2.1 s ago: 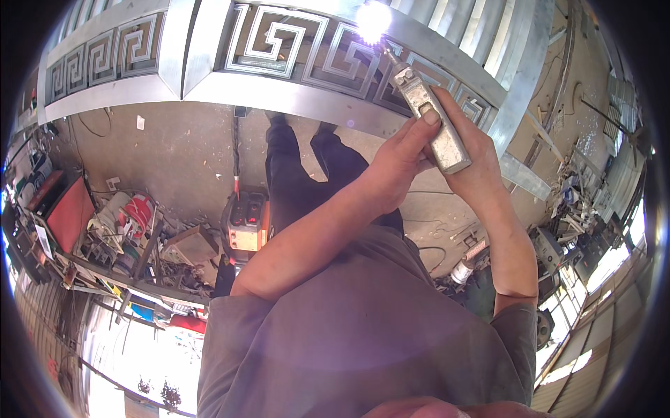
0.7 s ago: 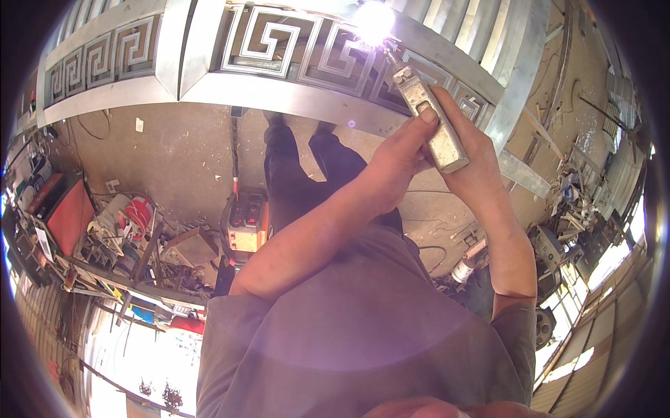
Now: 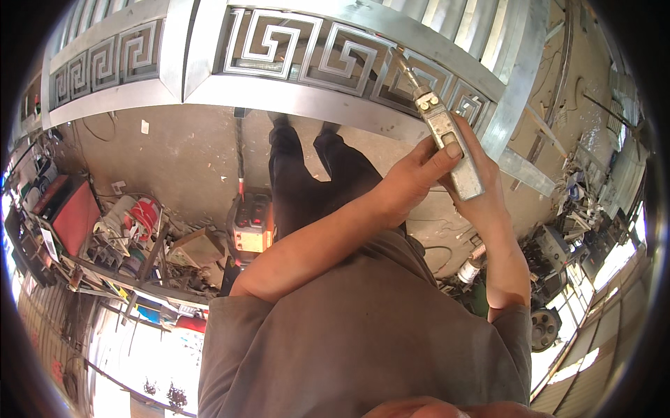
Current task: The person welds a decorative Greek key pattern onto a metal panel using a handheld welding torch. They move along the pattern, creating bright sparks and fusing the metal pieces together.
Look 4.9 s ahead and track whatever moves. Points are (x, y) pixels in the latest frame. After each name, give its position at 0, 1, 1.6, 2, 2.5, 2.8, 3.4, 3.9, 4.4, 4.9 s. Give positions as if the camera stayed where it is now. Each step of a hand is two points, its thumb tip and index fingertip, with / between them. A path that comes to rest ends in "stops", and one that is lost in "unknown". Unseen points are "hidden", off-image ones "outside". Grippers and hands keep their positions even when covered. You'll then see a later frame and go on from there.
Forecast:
silver handheld welding torch with red-taped grip: (446, 141) (471, 146) (473, 141) (474, 141) stops
left hand: (454, 142)/(454, 139) (480, 147)/(481, 148) (480, 137)/(487, 143) (482, 138)/(486, 141) (484, 139)/(487, 144) (484, 140)/(489, 145) (488, 150)/(485, 151) (482, 141)/(489, 149) stops
right hand: (439, 164)/(451, 113) (467, 165)/(479, 122) (475, 156)/(481, 116) (473, 160)/(482, 115) (474, 160)/(484, 115) (473, 162)/(485, 117) (476, 169)/(486, 125) (475, 163)/(485, 121) stops

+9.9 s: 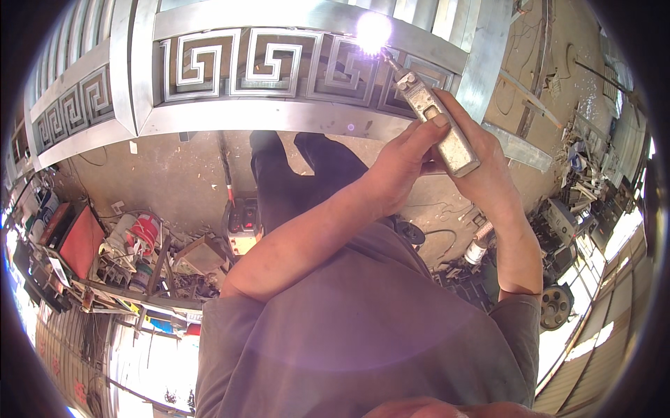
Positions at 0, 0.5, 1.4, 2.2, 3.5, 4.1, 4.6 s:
silver handheld welding torch with red-taped grip: (435, 122) (438, 124) (440, 129) (440, 125) (454, 171) (571, 245) (501, 198)
thick black torch cable with red tape bands: hidden hidden hidden hidden hidden (390, 247) (290, 233)
left hand: (439, 116)/(456, 123) (443, 116)/(457, 123) (443, 125)/(458, 133) (444, 118)/(459, 127) (441, 193)/(431, 160) (348, 228)/(368, 201) (239, 220)/(238, 206)
right hand: (433, 143)/(438, 91) (435, 145)/(440, 94) (439, 149)/(442, 101) (440, 145)/(446, 93) (435, 194)/(458, 146) (565, 257)/(551, 216) (500, 198)/(492, 183)

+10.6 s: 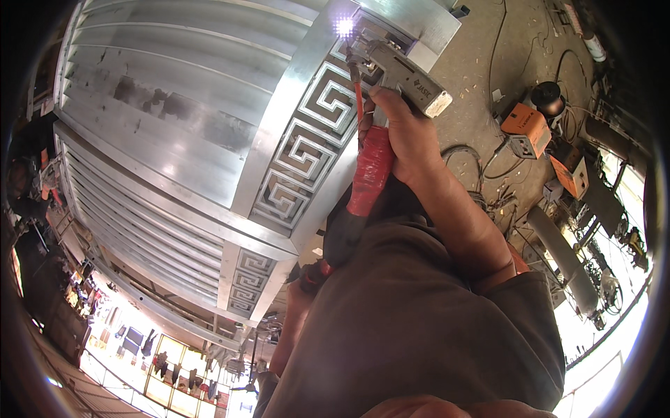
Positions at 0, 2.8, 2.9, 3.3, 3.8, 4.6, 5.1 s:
silver handheld welding torch with red-taped grip: (398, 84) (415, 90) (416, 90) (430, 89) (543, 40) hidden outside
thick black torch cable with red tape bands: hidden (337, 265) (337, 265) (344, 263) (377, 227) (542, 80) outside
right hand: (375, 91)/(368, 85) (398, 96)/(391, 101) (397, 97)/(390, 101) (410, 98)/(400, 105) (535, 36)/(487, 25) unknown

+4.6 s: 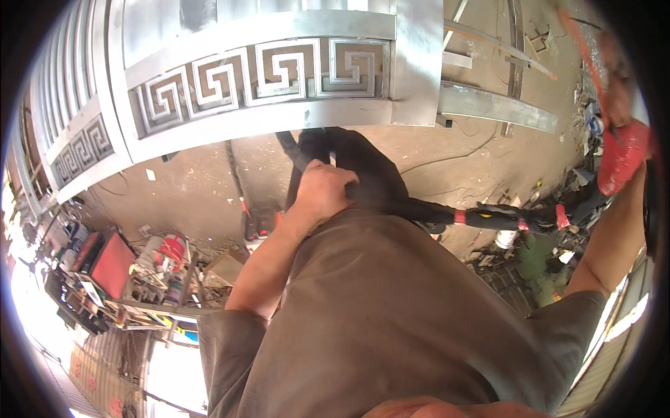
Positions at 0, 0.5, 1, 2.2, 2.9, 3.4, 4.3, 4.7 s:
silver handheld welding torch with red-taped grip: (623, 104) (435, 22) (399, 23) outside (395, 30) (435, 19) (410, 32) (408, 34)
thick black torch cable with red tape bands: (445, 214) (526, 172) (536, 138) (520, 150) (500, 161) (499, 168) (537, 140) (537, 134)
left hand: (345, 199)/(350, 185) (435, 171)/(441, 162) (457, 164)/(459, 152) (434, 168)/(431, 160) (412, 178)/(412, 166) (412, 181)/(415, 170) (461, 164)/(462, 152) (465, 159)/(463, 150)
right hand: (594, 48)/(566, 40) (447, 35)/(454, 37) (415, 34)/(419, 37) (431, 9)/(425, 13) (409, 45)/(400, 46) (452, 34)/(444, 33) (429, 49)/(423, 42) (427, 53)/(422, 44)

